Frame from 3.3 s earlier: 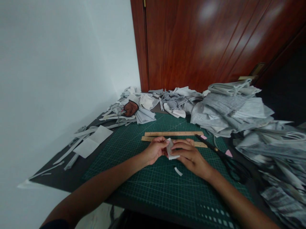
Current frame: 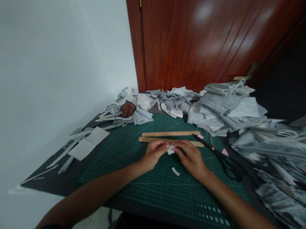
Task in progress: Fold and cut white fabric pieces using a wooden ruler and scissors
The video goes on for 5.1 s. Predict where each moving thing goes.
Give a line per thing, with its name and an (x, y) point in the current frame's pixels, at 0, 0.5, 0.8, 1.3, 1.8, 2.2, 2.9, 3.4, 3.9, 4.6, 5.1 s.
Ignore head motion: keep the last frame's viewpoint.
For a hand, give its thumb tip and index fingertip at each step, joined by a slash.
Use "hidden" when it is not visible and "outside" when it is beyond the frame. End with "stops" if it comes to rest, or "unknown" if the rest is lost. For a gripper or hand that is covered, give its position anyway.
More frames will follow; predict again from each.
small folded white fabric piece: (171, 150) (171, 151) (171, 152) (170, 152) (170, 152) (170, 151) (171, 156) (169, 155) (171, 168) (174, 157) (174, 155)
left hand: (171, 146)/(171, 146) (172, 148)/(173, 143) (172, 147)/(171, 144) (171, 147)/(170, 141) (169, 145)/(169, 142) (167, 144)/(169, 139) (172, 147)/(172, 147) (170, 142)/(168, 144) (175, 154)/(172, 155) (172, 145)/(168, 150) (173, 149)/(169, 152)
right hand: (175, 149)/(171, 147) (173, 149)/(170, 143) (173, 149)/(170, 149) (174, 152)/(170, 150) (168, 154)/(168, 148) (167, 154)/(168, 147) (170, 149)/(169, 152) (174, 154)/(166, 155) (172, 164)/(161, 166) (171, 158)/(167, 159) (170, 157)/(168, 154)

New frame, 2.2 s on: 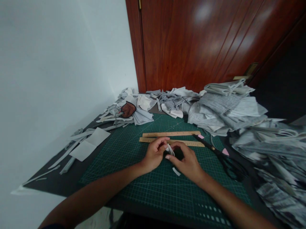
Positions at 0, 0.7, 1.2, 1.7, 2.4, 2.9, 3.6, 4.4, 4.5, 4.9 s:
small folded white fabric piece: (170, 151) (172, 156) (170, 155) (171, 168) (174, 157) (175, 155) (171, 154) stops
left hand: (168, 144)/(170, 139) (172, 147)/(172, 147) (170, 142)/(169, 144) (176, 154)/(173, 155) (173, 145)/(169, 150) (173, 149)/(169, 152) (172, 143)/(169, 150) (173, 145)/(171, 151) stops
right hand: (168, 154)/(169, 147) (171, 149)/(169, 152) (175, 154)/(166, 155) (173, 164)/(162, 166) (171, 158)/(167, 159) (170, 157)/(169, 154) (170, 154)/(166, 156) (170, 151)/(171, 152) stops

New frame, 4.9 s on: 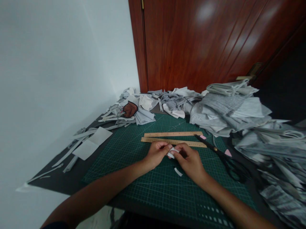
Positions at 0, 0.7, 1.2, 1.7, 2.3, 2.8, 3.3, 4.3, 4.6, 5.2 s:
right hand: (173, 151)/(174, 152) (174, 150)/(174, 148) (175, 151)/(172, 144) (175, 150)/(171, 145) (175, 149)/(173, 141) (175, 150)/(172, 144) (175, 149)/(171, 146) (174, 148)/(175, 151) stops

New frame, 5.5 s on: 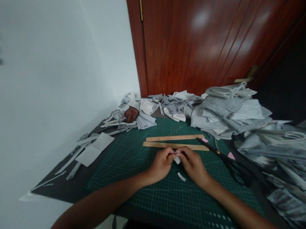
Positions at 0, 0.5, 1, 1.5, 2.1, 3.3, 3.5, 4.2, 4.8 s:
small folded white fabric piece: (177, 158) (176, 155) (177, 155) (189, 141) hidden hidden hidden hidden hidden
creased white fabric rectangle: (95, 149) (95, 149) (95, 149) (95, 149) (95, 149) (137, 144) (138, 143) (143, 141) (166, 152)
light wooden ruler: (175, 146) (175, 146) (175, 146) (175, 146) (175, 146) (178, 144) (177, 143) (188, 137) (193, 129)
long white fabric strip: (79, 151) (79, 151) (79, 151) (79, 151) (79, 151) (129, 141) (131, 140) (119, 137) (121, 136)
short gray fabric strip: (74, 170) (74, 170) (74, 170) (74, 170) (74, 170) (119, 144) (120, 142) (113, 141) (113, 141)
left hand: (176, 154)/(174, 160) (174, 153)/(172, 158) (175, 153)/(172, 158) (164, 137)/(162, 142) (122, 123)/(115, 119) (166, 150)/(168, 135) (159, 146)/(162, 136) (135, 130)/(135, 124) (168, 159)/(171, 152)
right hand: (178, 153)/(176, 154) (174, 155)/(176, 158) (175, 155)/(174, 154) (191, 141)/(190, 134) (252, 129)/(250, 131) (187, 146)/(185, 145) (187, 146)/(186, 146) (197, 140)/(197, 142) (195, 137)/(191, 139)

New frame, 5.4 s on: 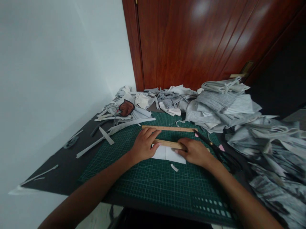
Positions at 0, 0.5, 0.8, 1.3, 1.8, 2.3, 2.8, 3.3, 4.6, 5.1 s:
light wooden ruler: (175, 146) (171, 149) (170, 149) (170, 150) (170, 150) (170, 149) (170, 150) (170, 150) (172, 152) (168, 157)
large black scissors: (216, 149) (216, 149) (216, 149) (215, 145) (224, 142) (222, 145) (222, 149) stops
pink tailor's chalk: (197, 135) (197, 135) (197, 135) (197, 135) (197, 135) (197, 135) (190, 136) (183, 138) (174, 149) (175, 155)
left hand: (159, 143)/(163, 133) (163, 153)/(167, 147) (164, 157)/(171, 151) (166, 156)/(169, 150) (166, 156)/(169, 149) (166, 156)/(169, 148) (168, 156)/(170, 148) (174, 168)/(175, 171) (170, 158)/(173, 146) (164, 160)/(168, 153)
right hand: (177, 150)/(179, 148) (179, 153)/(178, 152) (178, 154)/(176, 153) (204, 139)/(204, 137) (211, 133)/(212, 132) (205, 132)/(206, 133) (199, 134)/(196, 135) (186, 132)/(180, 139) (175, 152)/(176, 153) (174, 155)/(173, 159)

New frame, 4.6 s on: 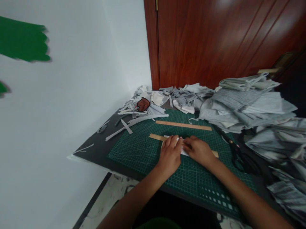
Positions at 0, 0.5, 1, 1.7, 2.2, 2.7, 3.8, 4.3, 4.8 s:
light wooden ruler: (182, 144) (177, 148) (176, 147) (176, 151) stops
left hand: (179, 149)/(183, 139) (174, 150)/(178, 145) (203, 186)/(188, 153) (206, 187)/(189, 157) (178, 154)/(182, 149) (174, 154)/(180, 149) (190, 164)/(186, 150) (176, 153)/(179, 148) (170, 149)/(175, 144)

